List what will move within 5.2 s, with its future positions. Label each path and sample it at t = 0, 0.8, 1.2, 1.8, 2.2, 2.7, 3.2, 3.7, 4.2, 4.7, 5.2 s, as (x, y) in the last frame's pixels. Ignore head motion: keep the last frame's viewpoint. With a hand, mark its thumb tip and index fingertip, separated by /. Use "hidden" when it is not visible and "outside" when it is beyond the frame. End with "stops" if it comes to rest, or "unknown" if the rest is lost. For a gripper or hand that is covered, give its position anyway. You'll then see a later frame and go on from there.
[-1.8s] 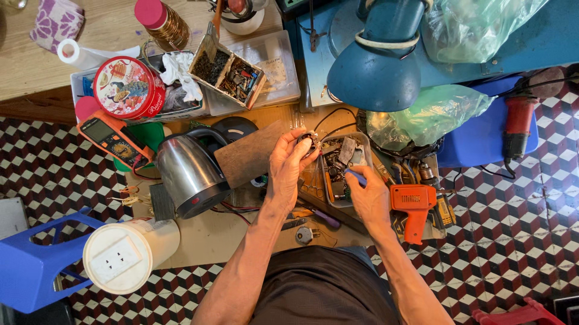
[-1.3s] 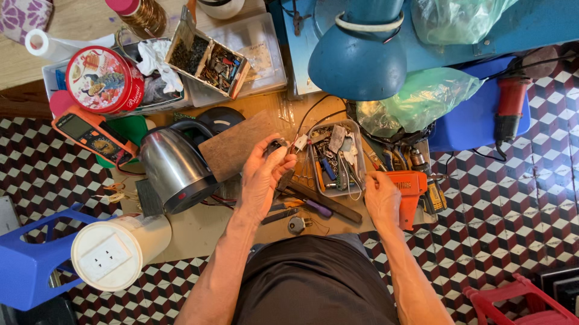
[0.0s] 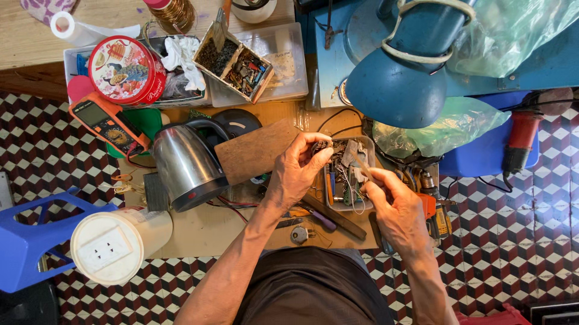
small round black connector: (318, 148) (321, 152) (322, 157) (323, 166) (323, 167) (326, 176) (323, 173) (324, 182) (320, 179) (322, 191) (321, 184)
thin flat metal file: (366, 172) (346, 159) (345, 161) (342, 174) (343, 172) (345, 179) (341, 176) (343, 183) (338, 182) (336, 195) (338, 186)
left hand: (329, 152)/(328, 141) (332, 157)/(331, 147) (332, 159)/(329, 147) (333, 172)/(335, 158) (331, 172)/(334, 159) (335, 183)/(337, 168) (327, 178)/(331, 163) (331, 187)/(333, 172) (325, 186)/(328, 172) (326, 200)/(332, 184) (324, 191)/(330, 176)
right hand: (370, 185)/(367, 175) (356, 173)/(356, 161) (351, 173)/(353, 166) (350, 184)/(338, 195) (346, 186)/(350, 180) (353, 187)/(341, 201) (343, 186)/(349, 187) (352, 187)/(344, 208) (339, 191)/(345, 189) (346, 194)/(342, 217) (340, 193)/(347, 191)

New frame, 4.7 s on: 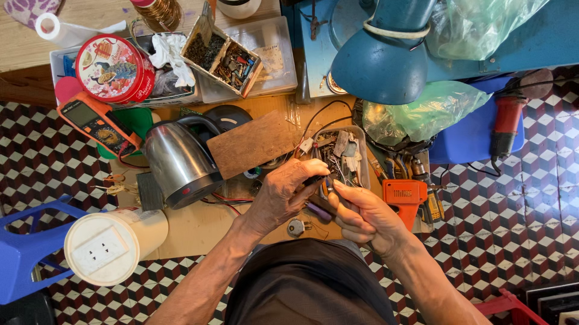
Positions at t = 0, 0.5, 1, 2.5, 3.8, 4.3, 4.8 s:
small round black connector: (315, 179) (314, 173) (320, 174) (320, 134) stops
thin flat metal file: (329, 182) (331, 174) (330, 178) (338, 136) (354, 135) (345, 136) (342, 135)
left hand: (320, 187)/(324, 170) (317, 179)/(322, 164) (326, 179)/(329, 163) (324, 135)/(325, 122) (324, 135)/(329, 126) (320, 134)/(327, 125) (324, 137)/(324, 124)
right hand: (339, 181)/(336, 204) (333, 181)/(340, 179) (340, 178)/(331, 195) (350, 138)/(340, 131) (362, 141)/(350, 139) (358, 149)/(352, 137) (354, 147)/(348, 137)

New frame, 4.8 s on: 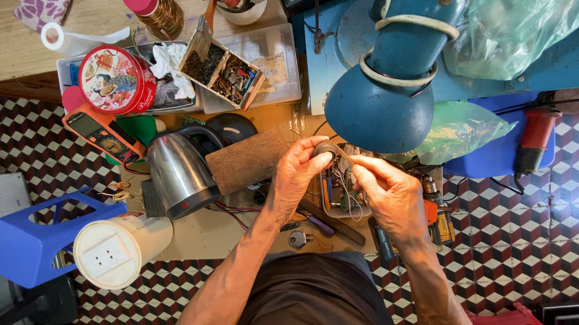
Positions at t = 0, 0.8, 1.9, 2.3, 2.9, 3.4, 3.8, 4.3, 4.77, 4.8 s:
small round black connector: (326, 153) (322, 155) (327, 159) (330, 163) stops
thin flat metal file: (345, 156) (341, 155) (348, 157) (352, 160) (353, 161) (352, 166) (350, 167) (356, 168) (350, 165) (350, 165)
left hand: (326, 157)/(327, 140) (329, 163)/(327, 143) (337, 163)/(331, 147) (341, 166)/(335, 150) (341, 167)/(336, 152) (342, 171)/(337, 157) stops
right hand: (357, 171)/(352, 158) (353, 169)/(348, 157) (355, 170)/(358, 168) (363, 173)/(355, 182) (363, 175)/(363, 176) (369, 173)/(364, 192) (361, 179)/(354, 190) (361, 177)/(368, 177) (361, 178)/(357, 189) (362, 178)/(356, 192)

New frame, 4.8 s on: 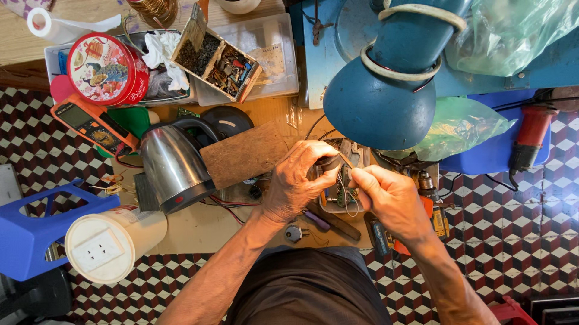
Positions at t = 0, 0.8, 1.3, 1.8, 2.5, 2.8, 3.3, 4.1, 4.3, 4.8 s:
small round black connector: (327, 162) (321, 146) (318, 142) (311, 145) (309, 159) (294, 152) (316, 176) (321, 217) (304, 226) (278, 236)
thin flat metal file: (347, 161) (366, 174) (351, 160) (338, 148) (332, 159) (352, 173) hidden hidden hidden hidden
left hand: (337, 170)/(332, 153) (328, 152)/(322, 131) (317, 142)/(324, 129) (296, 131)/(316, 136) (302, 146)/(319, 147) (284, 143)/(302, 137) (324, 185)/(314, 164) (234, 201)/(242, 204) (245, 211)/(249, 200) (276, 251)/(269, 229)
right hand: (358, 174)/(352, 188) (372, 164)/(364, 168) (358, 166)/(349, 160) (350, 164)/(348, 149) (350, 168)/(336, 171) (357, 181)/(347, 179) (348, 183)/(334, 175) (330, 216)/(325, 201) (316, 232)/(312, 212) (290, 240)/(292, 222)

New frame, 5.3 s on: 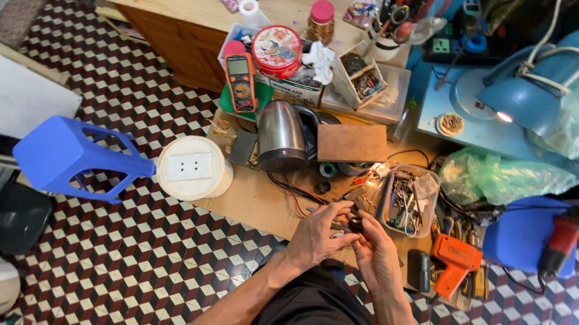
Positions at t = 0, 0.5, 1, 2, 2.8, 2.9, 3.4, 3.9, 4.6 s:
small round black connector: (356, 224) (347, 252) (341, 240) (359, 196) (338, 228) (336, 231) (329, 227) (348, 233) (369, 260)
stainless steel electric kettle: (282, 135) (282, 135) (283, 137) (276, 144) (255, 190) (252, 195) (249, 198) (242, 185) (242, 185)
round black kettle base: (324, 129) (324, 129) (324, 129) (324, 129) (324, 129) (324, 129) (324, 129) (324, 129) (308, 129)
rectangular brown wooden board: (352, 144) (352, 144) (352, 144) (355, 155) stops
left hand: (351, 235)/(346, 206) (290, 149)/(286, 140) (336, 122)/(330, 131) (327, 141)/(310, 135) (255, 236)/(248, 231) (248, 242)/(240, 238) (258, 247)/(245, 239) (302, 151)/(299, 154) (298, 139)/(297, 139)
right hand: (369, 222)/(360, 211) (341, 227)/(336, 221) (344, 215)/(339, 212) (361, 165)/(358, 178) (323, 207)/(322, 219) (322, 210)/(320, 219) (324, 215)/(322, 219) (349, 224)/(345, 219) (376, 253)/(371, 249)

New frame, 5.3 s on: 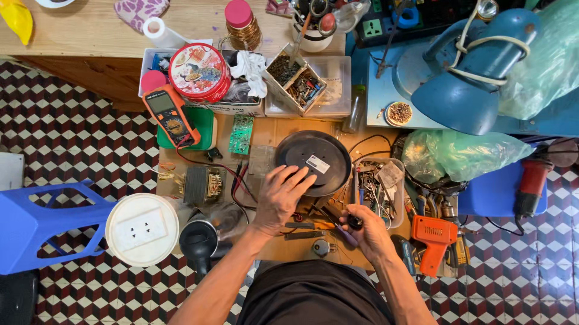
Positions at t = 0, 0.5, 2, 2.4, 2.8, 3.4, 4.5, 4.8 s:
small round black connector: (355, 221) (380, 203) hidden hidden hidden hidden hidden hidden
round black kettle base: (313, 163) (321, 161) (295, 158) (296, 159) (289, 156) (276, 162) (308, 163) (319, 162)
orange soldering gun: (434, 236) (434, 236) (423, 233) (418, 244) (577, 253) outside outside outside
yellow and black cordless drill: (456, 247) (456, 247) (456, 247) (456, 247) (456, 247) (456, 247) (519, 306) (494, 253)
left hand: (297, 188)/(312, 174) (312, 194)/(296, 168) (275, 164)/(270, 158) (276, 165)/(273, 157) (276, 148)/(273, 142) (257, 156)/(253, 150) (288, 163)/(283, 158) (304, 162)/(294, 159)
right hand: (353, 209)/(348, 206) (366, 202)/(373, 197) (406, 247)/(428, 255) (410, 269)/(428, 267) (545, 273)/(573, 286) (564, 119)/(575, 127) (471, 290)/(482, 290) (458, 254)/(471, 237)

